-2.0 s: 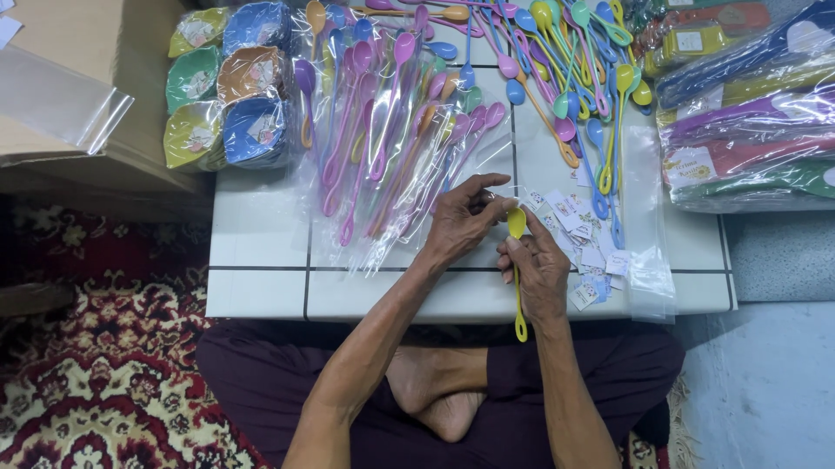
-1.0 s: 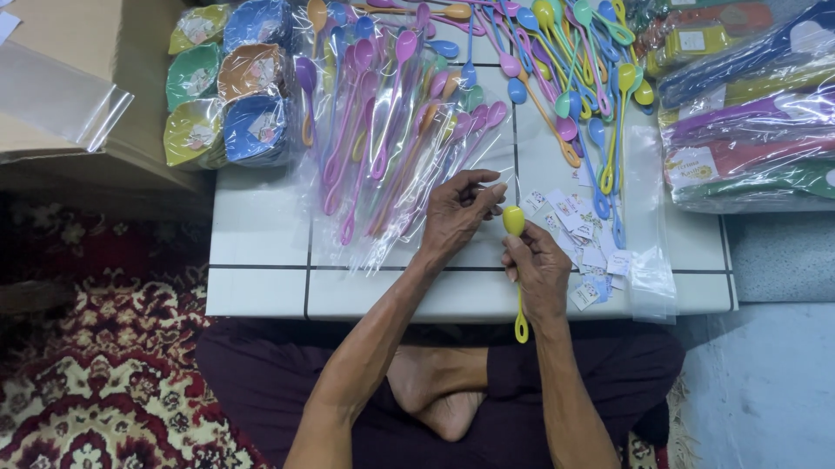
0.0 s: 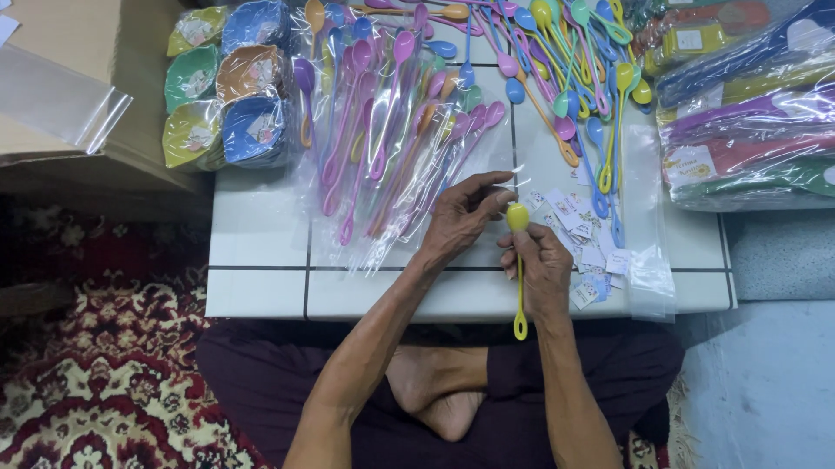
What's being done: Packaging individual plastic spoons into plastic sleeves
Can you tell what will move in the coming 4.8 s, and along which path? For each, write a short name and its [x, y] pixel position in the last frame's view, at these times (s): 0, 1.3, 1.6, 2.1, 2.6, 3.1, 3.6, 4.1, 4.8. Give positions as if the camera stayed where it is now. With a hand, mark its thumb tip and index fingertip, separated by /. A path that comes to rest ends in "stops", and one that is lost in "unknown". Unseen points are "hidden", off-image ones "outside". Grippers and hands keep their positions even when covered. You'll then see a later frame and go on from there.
yellow plastic spoon: [519, 270] [513, 250] [510, 246] [503, 229] [504, 218] [503, 204] [494, 186] [494, 164] [478, 155]
clear plastic sleeve: [513, 191] [516, 192] [508, 179] [501, 176] [503, 166] [501, 169] [490, 166] [490, 158] [477, 155]
left hand: [510, 193]/[509, 171] [516, 205]/[515, 182] [514, 206]/[502, 147] [510, 200]/[502, 156] [512, 203]/[509, 166] [507, 193]/[512, 169] [498, 185]/[500, 158] [503, 187]/[506, 164] [503, 188]/[504, 173]
right hand: [518, 230]/[515, 229] [514, 233]/[512, 228] [507, 238]/[508, 231] [502, 242]/[502, 227] [499, 241]/[501, 223] [503, 239]/[498, 224] [498, 250]/[499, 224] [510, 237]/[507, 228] [521, 230]/[529, 220]

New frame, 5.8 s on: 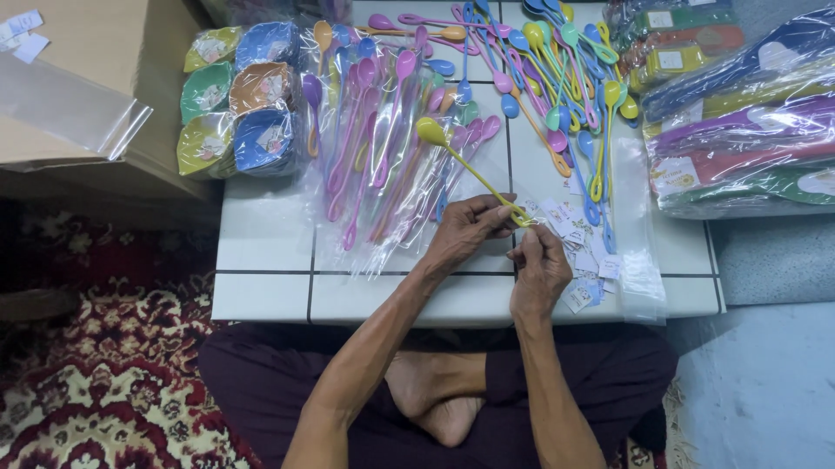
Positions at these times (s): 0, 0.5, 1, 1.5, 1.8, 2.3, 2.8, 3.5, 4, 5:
yellow plastic spoon: [472, 171] [472, 167] [471, 164] [460, 141] [500, 154] [492, 165] [486, 162] [478, 160] [457, 82] [457, 82]
clear plastic sleeve: [472, 171] [472, 168] [472, 165] [460, 142] [500, 154] [492, 166] [486, 162] [478, 159] [476, 133] [476, 133]
clear plastic sleeve: hidden hidden hidden hidden hidden hidden hidden [642, 211] [533, 205] [485, 203]
left hand: [510, 206]/[513, 199] [514, 210]/[517, 202] [512, 207]/[518, 202] [495, 194]/[499, 177] [487, 204]/[478, 164] [501, 203]/[490, 190] [504, 212]/[496, 194] [499, 214]/[497, 197] [519, 228]/[514, 197] [492, 194]/[466, 159]
right hand: [528, 233]/[530, 228] [529, 233]/[534, 225] [523, 238]/[527, 228] [515, 244]/[517, 229] [521, 240]/[528, 232] [506, 238]/[506, 227] [622, 227]/[628, 217] [665, 217]/[673, 224] [531, 197]/[541, 202] [497, 223]/[496, 235]

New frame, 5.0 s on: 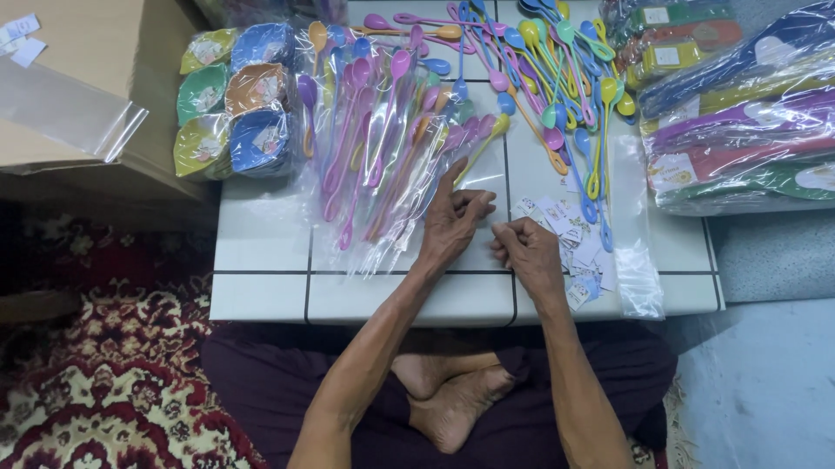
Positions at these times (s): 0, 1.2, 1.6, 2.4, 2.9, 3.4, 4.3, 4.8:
blue plastic spoon: [489, 69] [489, 69] [489, 69] [489, 69] [489, 69] [489, 69] [489, 69] [582, 149]
clear plastic sleeve: [484, 203] [458, 164] [467, 176] [484, 201] [459, 190] [471, 197] [464, 171] [476, 188]
left hand: [490, 195]/[465, 160] [458, 159]/[463, 142] [463, 164]/[465, 149] [465, 172]/[464, 162] [465, 170]/[460, 156] [477, 175]/[455, 153] [467, 181]/[464, 161] [485, 198]/[491, 184]
right hand: [496, 224]/[495, 236] [462, 149]/[463, 154] [488, 97]/[492, 68] [502, 214]/[492, 206] [514, 170]/[518, 152] [494, 215]/[484, 231] [523, 189]/[527, 178] [567, 164]/[565, 153]

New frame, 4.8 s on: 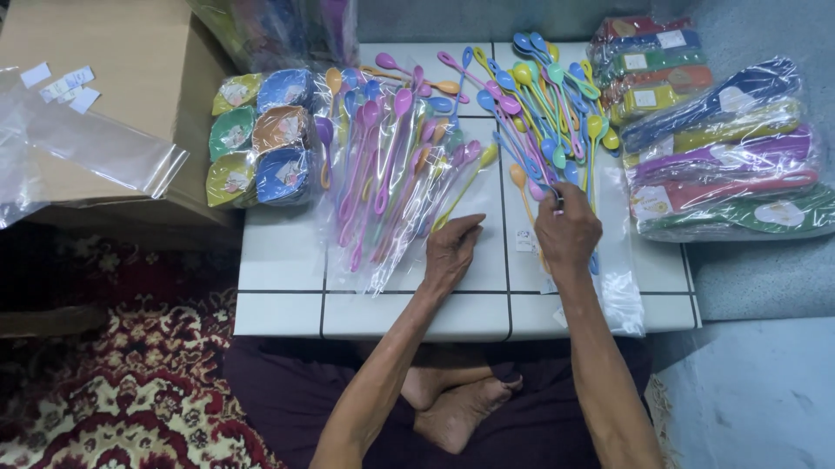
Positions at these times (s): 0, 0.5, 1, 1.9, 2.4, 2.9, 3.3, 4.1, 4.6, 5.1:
blue plastic spoon: [557, 203] [528, 287] [506, 295] [507, 300] [505, 296] [501, 284] [499, 276] [489, 257] [481, 240] [475, 219]
left hand: [481, 227]/[486, 216] [476, 222]/[474, 212] [485, 235]/[481, 218] [481, 227]/[477, 217] [482, 232]/[486, 223] [479, 231]/[476, 202] stops
right hand: [555, 197]/[553, 188] [530, 239]/[528, 229] [488, 243]/[488, 247] [489, 257]/[492, 238] [485, 252]/[488, 247] [489, 262]/[487, 247] [491, 259]/[488, 251] [486, 262]/[482, 254] [484, 264]/[478, 258] [489, 265]/[482, 263]

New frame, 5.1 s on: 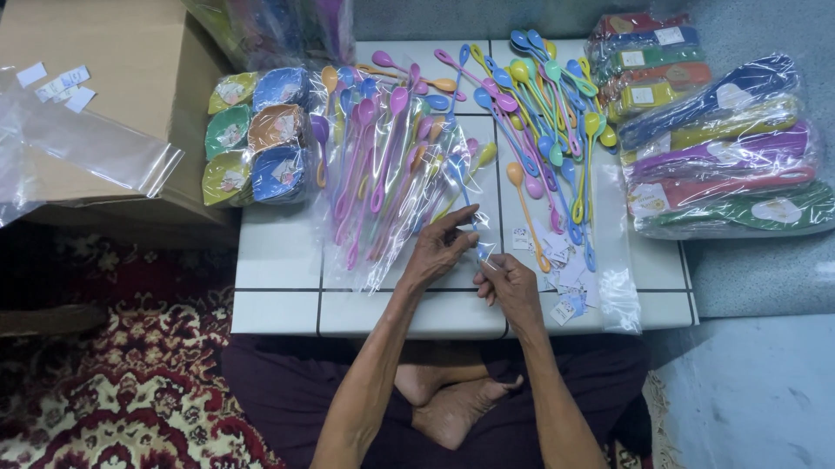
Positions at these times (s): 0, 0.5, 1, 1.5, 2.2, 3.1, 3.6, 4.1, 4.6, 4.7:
blue plastic spoon: [471, 218] [474, 203] [478, 204] [476, 209] [464, 196] [450, 174] stops
clear plastic sleeve: [466, 202] [474, 203] [478, 206] [476, 212] [464, 196] [450, 177] stops
clear plastic sleeve: hidden hidden hidden hidden hidden [622, 245] [523, 297] [470, 263] [474, 254] [480, 245]
left hand: [474, 234]/[473, 204] [477, 239]/[478, 201] [476, 252]/[486, 212] [471, 225]/[447, 183] [479, 235]/[489, 217] [477, 244]/[486, 234] [499, 258]/[510, 249] [484, 244]/[483, 241] [475, 246]/[460, 238] [477, 249]/[466, 249]
right hand: [486, 263]/[480, 260] [486, 260]/[493, 246] [498, 266]/[505, 241] [490, 267]/[493, 252] [466, 271]/[468, 254] [620, 253]/[634, 252] [526, 279]/[525, 277] [478, 271]/[481, 272] [491, 260]/[488, 278] [490, 262]/[488, 278]

